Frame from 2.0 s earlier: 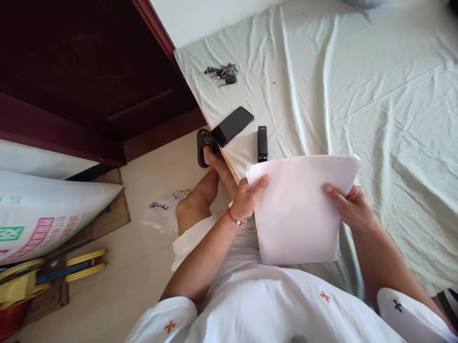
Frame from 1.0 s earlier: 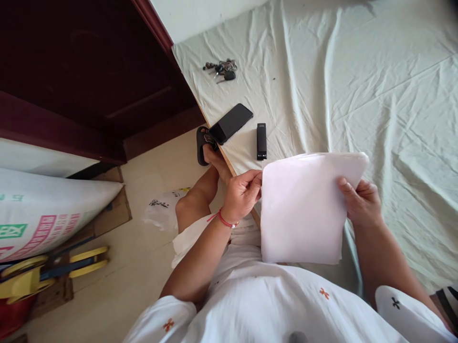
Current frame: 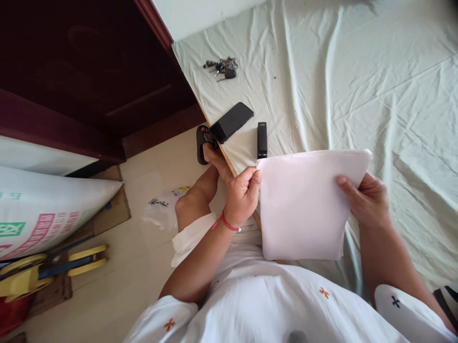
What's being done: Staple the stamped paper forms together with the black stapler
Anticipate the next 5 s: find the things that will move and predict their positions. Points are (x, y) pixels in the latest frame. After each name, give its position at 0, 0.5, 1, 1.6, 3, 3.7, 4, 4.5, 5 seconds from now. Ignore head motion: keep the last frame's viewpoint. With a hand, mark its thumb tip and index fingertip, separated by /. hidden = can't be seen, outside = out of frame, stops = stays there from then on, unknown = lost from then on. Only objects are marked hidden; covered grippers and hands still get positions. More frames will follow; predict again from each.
stack of white paper forms: (304, 204) (298, 211) (300, 214) (294, 210) (299, 200) (298, 199) (298, 199) (300, 204) (302, 190)
black stapler: (262, 140) (262, 140) (262, 140) (262, 140) (262, 140) (262, 140) (262, 140) (262, 141) (269, 130)
left hand: (264, 170)/(257, 188) (270, 171)/(263, 188) (268, 171)/(272, 170) (252, 168)/(256, 177) (257, 157)/(256, 167) (250, 151)/(258, 141) (251, 160)/(268, 146) (257, 158)/(261, 143) (271, 192)/(274, 197)
right hand: (336, 179)/(335, 176) (296, 166)/(285, 162) (281, 170)/(276, 173) (327, 166)/(323, 156) (321, 172)/(331, 185) (322, 171)/(328, 182) (321, 171)/(331, 184) (320, 176)/(320, 184) (332, 170)/(323, 167)

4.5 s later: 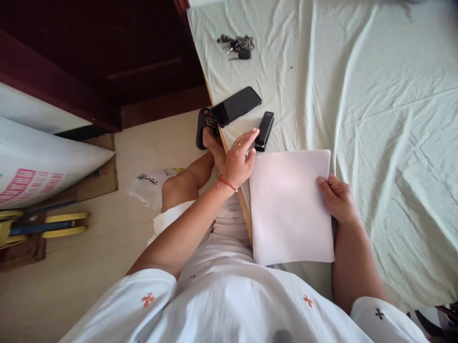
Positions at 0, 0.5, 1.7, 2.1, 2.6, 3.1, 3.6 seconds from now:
stack of white paper forms: (292, 206) (296, 191) (295, 174) (295, 177) (288, 179) (282, 179) (296, 176)
black stapler: (264, 131) (274, 120) stops
left hand: (256, 150)/(262, 135) (264, 187)/(266, 194) (260, 172)/(265, 179) (265, 173)/(268, 175) (265, 174)/(269, 171) (261, 175)/(263, 171) (265, 179)/(266, 175)
right hand: (318, 180)/(316, 188) (332, 176)/(323, 172) (327, 173)/(337, 192) (329, 173)/(331, 187) unknown

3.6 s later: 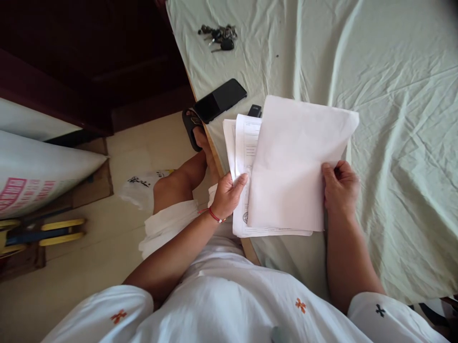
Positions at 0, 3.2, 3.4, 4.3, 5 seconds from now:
stack of white paper forms: (285, 170) (280, 173) (280, 175) (273, 171) (274, 173)
left hand: (249, 174)/(253, 170) (251, 178)/(247, 164) (252, 180)/(247, 162) (243, 174)/(247, 165) (246, 175)/(251, 166)
right hand: (325, 164)/(325, 170) (323, 167)/(325, 164) (319, 167)/(322, 164) (365, 165)/(380, 155) (340, 163)/(345, 162)

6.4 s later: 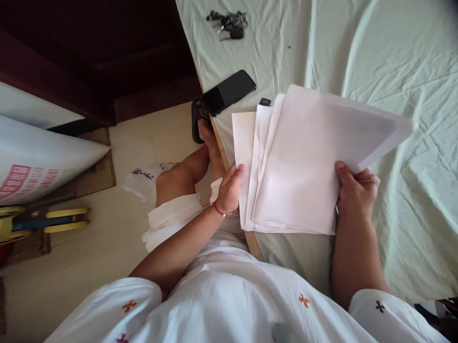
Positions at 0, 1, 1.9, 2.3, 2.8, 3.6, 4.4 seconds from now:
left hand: (243, 165)/(251, 160) (239, 166)/(246, 170) (250, 173)/(259, 168) (249, 172)/(259, 169) (246, 168)/(255, 162) (246, 167)/(250, 173) (239, 168)/(243, 176)
right hand: (338, 163)/(341, 161) (335, 163)/(340, 161) (329, 164)/(333, 160) (327, 165)/(331, 160) (357, 161)/(362, 156) (329, 166)/(332, 162) (328, 168)/(329, 166)

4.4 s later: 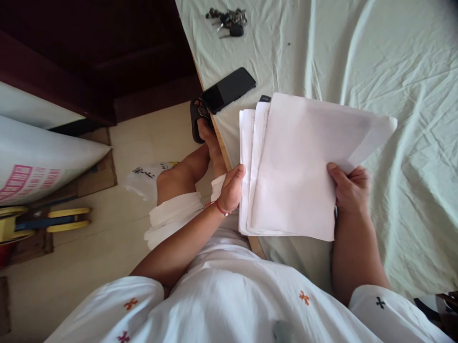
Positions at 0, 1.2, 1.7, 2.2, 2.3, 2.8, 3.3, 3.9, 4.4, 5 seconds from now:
stack of white paper forms: (298, 166) (299, 162) (296, 163) (285, 172) (300, 168) (298, 166) (295, 175) (295, 166) (281, 175) (294, 177)
left hand: (240, 165)/(243, 173) (252, 168)/(252, 180) (249, 165)/(256, 169) (249, 164)/(259, 164) (248, 164)/(258, 169) (246, 167)/(241, 182) (252, 168)/(259, 173) (248, 164)/(258, 168) (251, 165)/(258, 162) (255, 168)/(262, 170)
right hand: (328, 165)/(329, 163) (329, 163)/(330, 161) (357, 158)/(362, 152) (353, 159)/(351, 163) (336, 161)/(337, 161) (325, 164)/(328, 159) (321, 164)/(324, 161) (333, 161)/(335, 161) (387, 166)/(394, 155) (332, 163)/(336, 160)

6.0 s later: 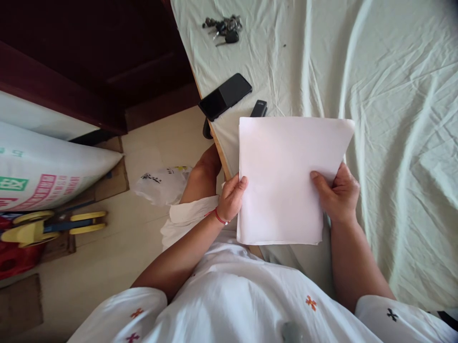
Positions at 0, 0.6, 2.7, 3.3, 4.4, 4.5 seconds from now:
stack of white paper forms: (286, 179) (280, 181) (289, 159) (291, 171) (293, 193) (290, 195)
right hand: (312, 175)/(317, 169) (310, 174)/(320, 161) (313, 169)/(317, 167) (320, 179)/(315, 182) (333, 199)/(325, 193) (326, 200)/(320, 193)

